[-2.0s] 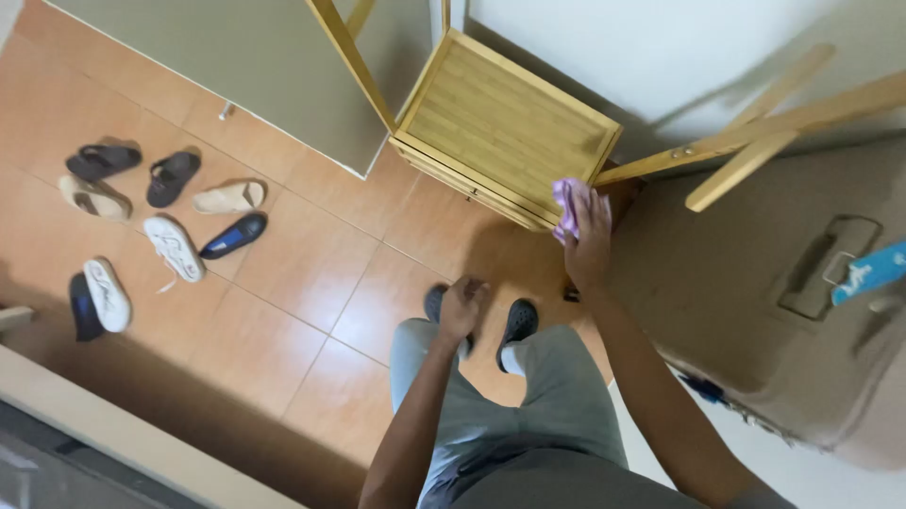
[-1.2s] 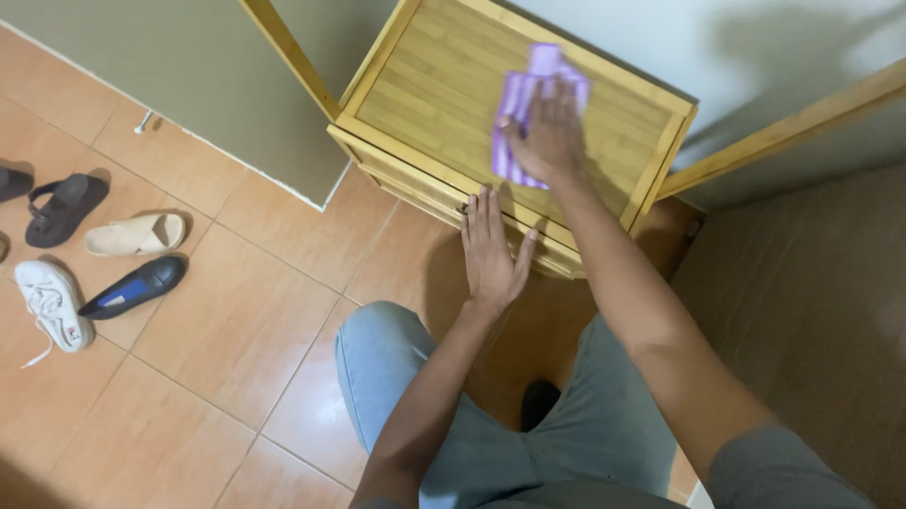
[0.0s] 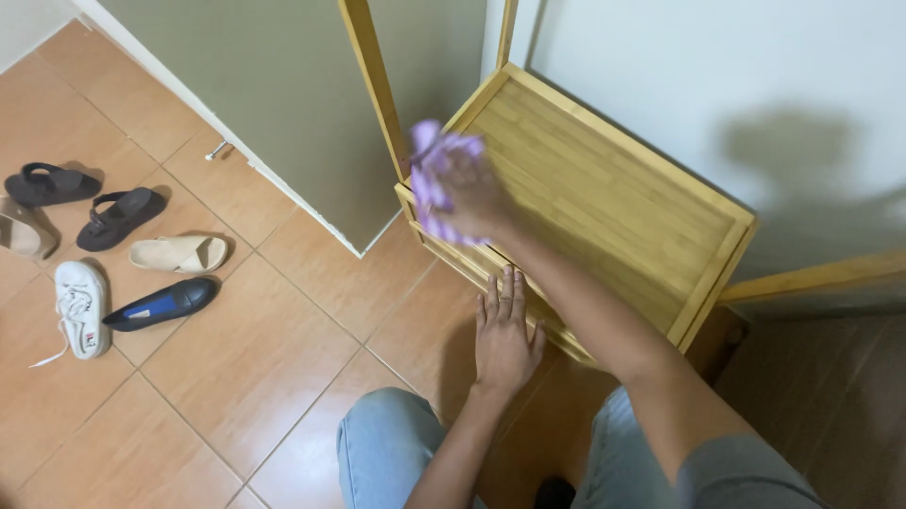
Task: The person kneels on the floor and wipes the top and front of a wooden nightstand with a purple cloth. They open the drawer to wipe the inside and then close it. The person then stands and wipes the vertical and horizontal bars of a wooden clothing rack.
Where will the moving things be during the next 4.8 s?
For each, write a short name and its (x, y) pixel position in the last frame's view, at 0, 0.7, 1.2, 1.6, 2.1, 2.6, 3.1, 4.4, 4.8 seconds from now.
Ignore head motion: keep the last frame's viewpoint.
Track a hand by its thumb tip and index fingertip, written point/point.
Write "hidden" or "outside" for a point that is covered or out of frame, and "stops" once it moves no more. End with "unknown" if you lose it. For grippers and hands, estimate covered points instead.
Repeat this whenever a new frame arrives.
purple striped cloth: (443, 181) (430, 158) (484, 72) (474, 127) (431, 132) (463, 151) (558, 128) (483, 209) (438, 161)
right hand: (427, 209)/(430, 159) (437, 157)/(449, 118) (450, 84)/(479, 46) (463, 143)/(451, 133) (429, 164)/(415, 134) (449, 188)/(443, 132) (515, 159)/(539, 114) (477, 228)/(458, 194) (413, 190)/(399, 147)

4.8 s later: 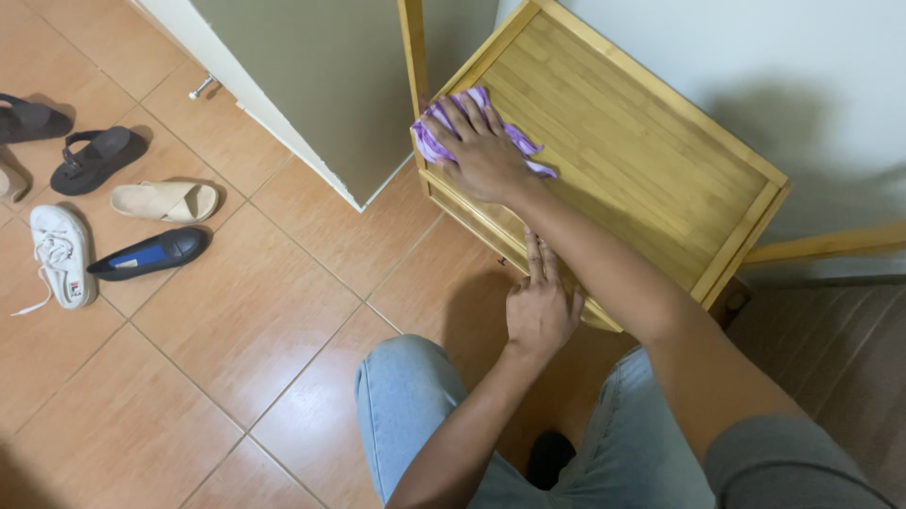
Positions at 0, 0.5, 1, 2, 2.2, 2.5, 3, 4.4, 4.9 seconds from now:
purple striped cloth: (464, 130) (634, 281) (536, 149) (615, 302) (675, 212) (600, 290) (557, 253) (480, 150) (500, 76)
left hand: (579, 290)/(538, 237) (548, 267)/(527, 232) (551, 281)/(518, 236) (558, 309)/(530, 246) (561, 310)/(533, 247) (562, 310)/(536, 245) (527, 293)/(518, 240) (595, 345)/(596, 302) (603, 347)/(605, 304)
right hand: (436, 160)/(423, 113) (606, 307)/(605, 267) (503, 167)/(500, 130) (612, 309)/(634, 274) (665, 208)/(703, 191) (590, 302)/(614, 263) (549, 282)/(541, 241) (464, 170)/(459, 112) (496, 57)/(501, 20)

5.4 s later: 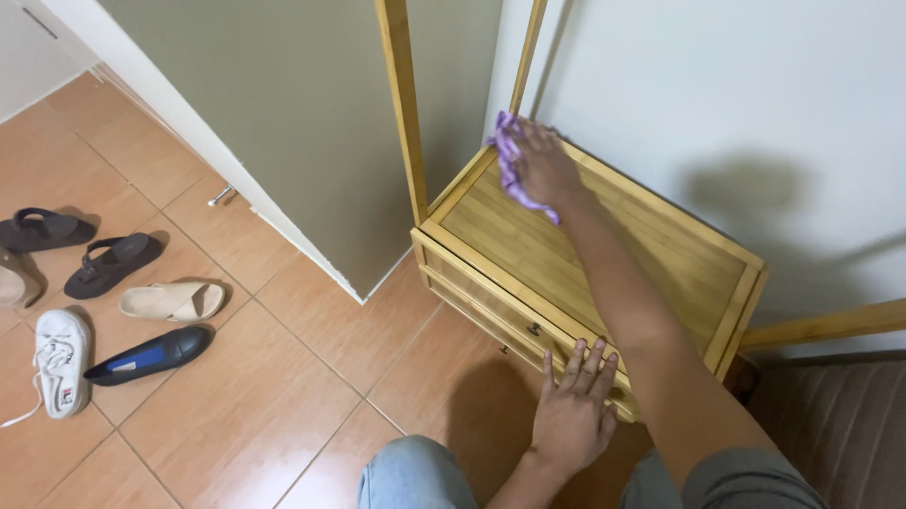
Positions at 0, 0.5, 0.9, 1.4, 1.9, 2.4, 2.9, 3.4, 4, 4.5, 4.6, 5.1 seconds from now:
purple striped cloth: (515, 164) (731, 261) (652, 360) (722, 270) (635, 376) (461, 240) (499, 355) (482, 304) (536, 368) (464, 302) (442, 284) (567, 377)
left hand: (609, 411)/(611, 355) (617, 426)/(620, 369) (606, 430)/(613, 377) (604, 427)/(607, 373) (562, 389)/(550, 347) (513, 380)/(469, 348) (474, 336)/(473, 316) (495, 309)/(469, 300) (507, 344)/(503, 335) (486, 310)/(453, 299) (464, 293)/(432, 284) (583, 376)/(550, 361)
right hand: (504, 173)/(501, 135) (728, 253)/(772, 234) (635, 368)/(664, 331) (722, 258)/(777, 255) (633, 416)/(639, 365) (453, 271)/(449, 230) (521, 376)/(498, 329) (590, 361)/(593, 313) (585, 356)/(589, 308) (583, 355)/(586, 308) (582, 354)/(585, 307) (593, 355)/(593, 311)

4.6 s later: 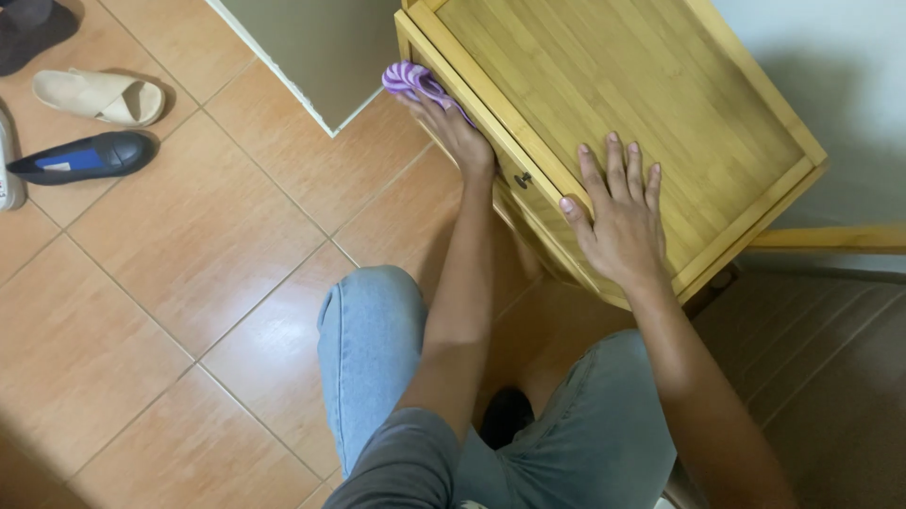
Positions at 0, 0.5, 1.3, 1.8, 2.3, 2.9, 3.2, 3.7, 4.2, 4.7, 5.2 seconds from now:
purple striped cloth: (420, 88) (538, 227) (555, 250) (533, 207) (490, 155) (567, 218) (479, 123) (597, 270) (468, 80) (522, 197) (432, 220)
wooden hinged nightstand door: (524, 177) (524, 177) (524, 177) (524, 177) (524, 177) (524, 177) (524, 177) (524, 177) (524, 177) (550, 197) (507, 216)
left hand: (445, 103)/(409, 87) (556, 227)/(525, 207) (552, 243)/(549, 225) (548, 212)/(525, 192) (510, 168)/(485, 151) (609, 231)/(566, 207) (522, 149)/(490, 128) (621, 265)/(646, 251) (487, 80)/(464, 54) (525, 194)/(520, 181) (438, 224)/(425, 219)
right hand: (565, 199)/(585, 147) (576, 204)/(593, 154) (581, 191)/(602, 138) (591, 192)/(611, 140) (600, 193)/(622, 136) (629, 184)/(627, 141) (631, 186)/(623, 146) (631, 183)/(624, 140) (645, 186)/(636, 144) (646, 181)/(631, 143) (633, 177)/(626, 154)

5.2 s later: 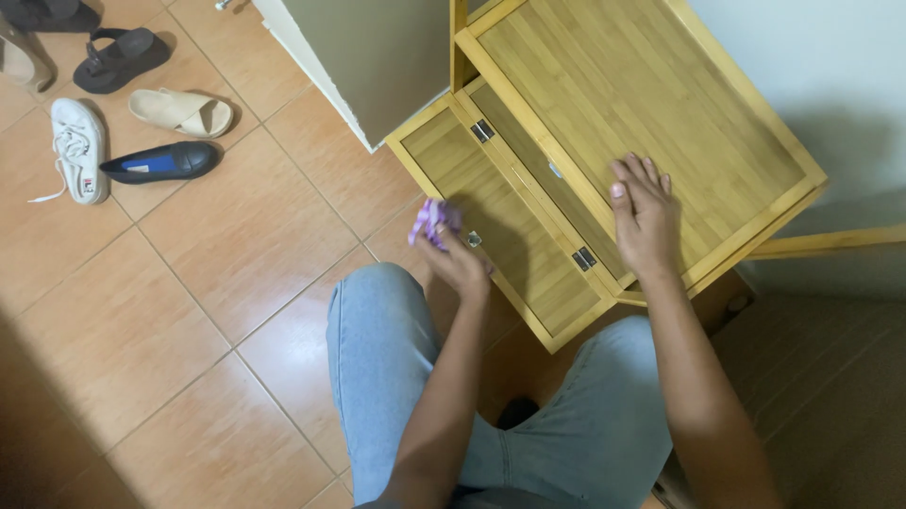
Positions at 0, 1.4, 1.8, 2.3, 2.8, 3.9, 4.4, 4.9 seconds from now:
purple striped cloth: (435, 223) (462, 161) (490, 241) (414, 117) (437, 134) (489, 163) (482, 196) (516, 265)
wooden hinged nightstand door: (504, 221) (490, 220) (484, 213) (484, 214) (490, 213) (507, 218) (503, 214) (498, 208)
left hand: (440, 227)/(429, 222) (444, 221)/(474, 225) (445, 224)/(480, 222) (441, 227)/(482, 225) (449, 222)/(458, 226) (464, 226)/(465, 235) (459, 226)/(471, 226) (464, 225)/(465, 233)
right hand: (614, 183)/(610, 163) (448, 189)/(444, 156) (503, 248)/(473, 214) (396, 116)/(393, 82) (409, 123)/(425, 85) (480, 171)/(473, 137) (480, 222)/(495, 181) (492, 297)/(506, 240)

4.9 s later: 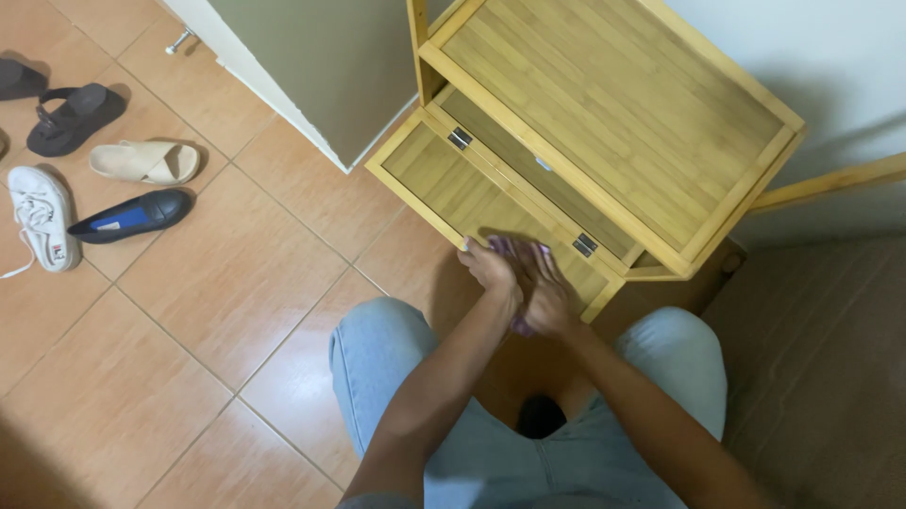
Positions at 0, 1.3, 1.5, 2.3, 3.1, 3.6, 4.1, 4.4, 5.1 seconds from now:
purple striped cloth: (524, 271) (470, 209) (443, 213) (473, 167) (519, 213) (526, 247) (528, 306) (514, 266) hidden
wooden hinged nightstand door: (495, 218) (495, 229) (497, 231) (499, 230) (498, 227) (497, 240) (497, 240) (499, 238) (506, 234)
left hand: (464, 240)/(465, 248) (500, 310)/(527, 306) (506, 310)/(538, 303) (536, 304)/(550, 311) (538, 303)/(550, 307) (524, 307)/(541, 306) (512, 314)/(538, 298) (514, 312)/(540, 304) (528, 315)/(557, 310)
right hand: (504, 307)/(510, 248) (424, 219)/(412, 193) (418, 232)/(403, 205) (474, 190)/(457, 157) (524, 229)/(525, 198) (559, 254)/(534, 229) (547, 317)/(544, 309) (511, 274)/(495, 247) (476, 112)/(488, 90)

